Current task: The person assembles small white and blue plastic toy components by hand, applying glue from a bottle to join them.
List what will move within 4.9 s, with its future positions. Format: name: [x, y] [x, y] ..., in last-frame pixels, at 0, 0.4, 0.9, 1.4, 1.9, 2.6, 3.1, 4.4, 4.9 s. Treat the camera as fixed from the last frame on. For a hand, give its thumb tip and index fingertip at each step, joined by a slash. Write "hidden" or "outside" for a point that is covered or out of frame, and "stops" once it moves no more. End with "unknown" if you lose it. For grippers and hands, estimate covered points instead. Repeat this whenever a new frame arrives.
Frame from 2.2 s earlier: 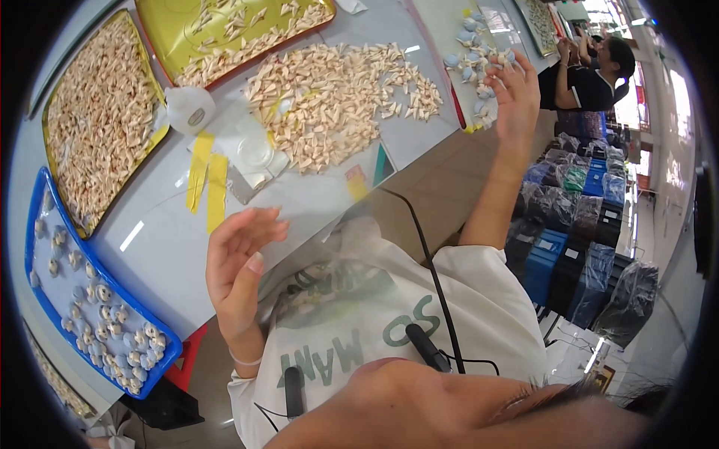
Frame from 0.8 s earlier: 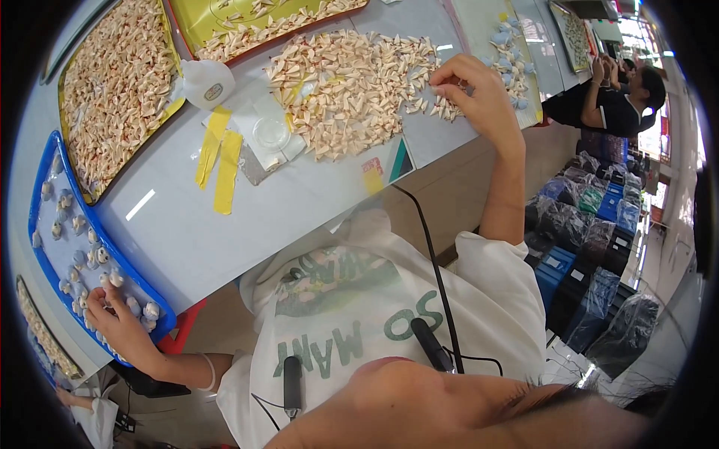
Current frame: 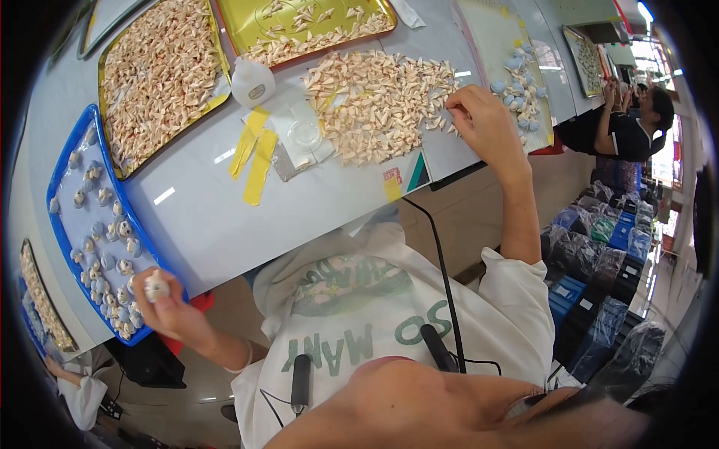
blue and white toy head: [156, 288] [248, 241] [274, 212] [254, 207] [265, 203] [269, 204] [274, 208] [279, 217] [288, 219]
small cream pointed toy ear: hidden hidden hidden [454, 97] [474, 100] [470, 130] [416, 151] [402, 175] [358, 111]
left hand: [145, 285]/[147, 270] [232, 251]/[260, 247] [273, 219]/[278, 190] [266, 213]/[249, 185] [277, 208]/[257, 183] [270, 223]/[262, 183] [281, 226]/[272, 187] [290, 243]/[279, 206] [294, 247]/[293, 200]
right hand: [460, 110]/[458, 105] [461, 108]/[456, 101] [462, 104]/[461, 90] [462, 96]/[462, 91] [487, 93]/[483, 85] [471, 136]/[472, 124] [416, 161]/[425, 146] [402, 184]/[406, 167] [366, 114]/[360, 102]

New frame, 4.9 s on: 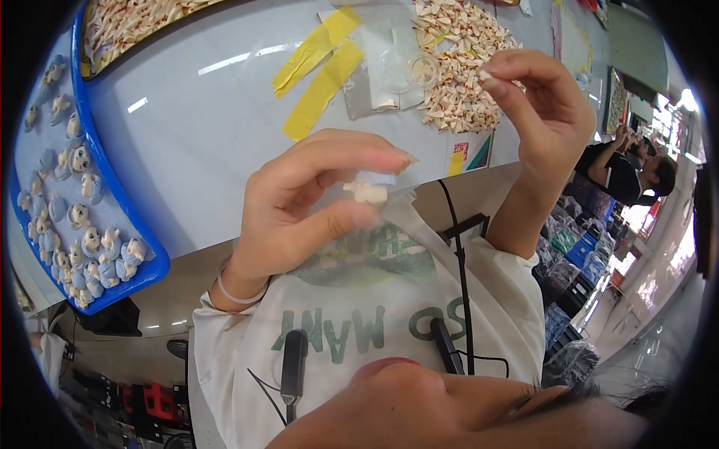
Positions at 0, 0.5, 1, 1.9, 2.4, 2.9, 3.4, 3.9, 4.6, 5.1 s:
blue and white toy head: [373, 185] [377, 194] [355, 165] [375, 190] [366, 172] [354, 166] [351, 154] [348, 154] [364, 168] [352, 165]
small cream pointed toy ear: [484, 75] [434, 75] [451, 120] [387, 183] [352, 184] [337, 172] [329, 161] [319, 157] [337, 160] hidden
small cream pointed toy ear: hidden hidden hidden hidden hidden hidden [510, 85] [568, 178] [431, 73] [456, 114]
left hand: [378, 229]/[384, 158] [382, 234]/[390, 170] [380, 221]/[359, 137] [353, 179]/[381, 155] [378, 188]/[363, 145] [362, 180]/[352, 132] [365, 182]/[348, 122] [363, 180]/[343, 120] [375, 209]/[368, 151] [363, 202]/[350, 128]
right hand: [489, 83]/[497, 70] [439, 75]/[446, 57] [444, 129]/[459, 102] [393, 173]/[409, 176] [496, 99]/[509, 70] [489, 83]/[492, 75] [513, 88]/[520, 83] [560, 183]/[561, 162] [438, 63]/[443, 42] [447, 120]/[464, 94]

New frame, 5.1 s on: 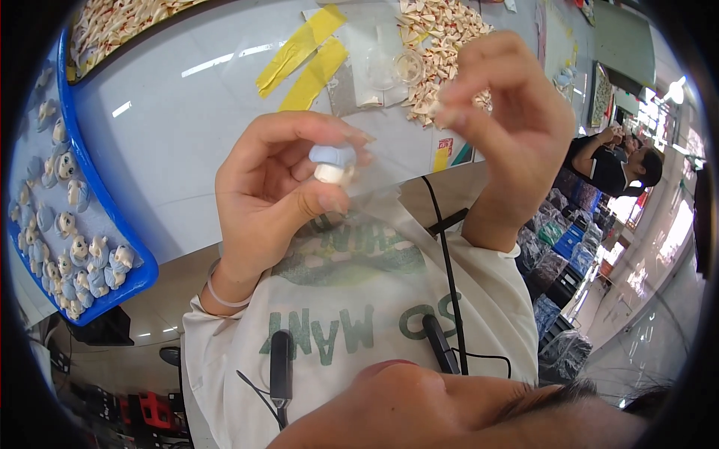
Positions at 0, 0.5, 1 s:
blue and white toy head: [333, 163] [332, 177] [341, 175]
small cream pointed toy ear: [436, 109] [355, 170] [364, 171]
left hand: [344, 200]/[330, 126] [352, 223]/[331, 146] [358, 216]/[339, 143]
right hand: [427, 115]/[444, 89] [353, 182]/[370, 164] [361, 180]/[380, 157]

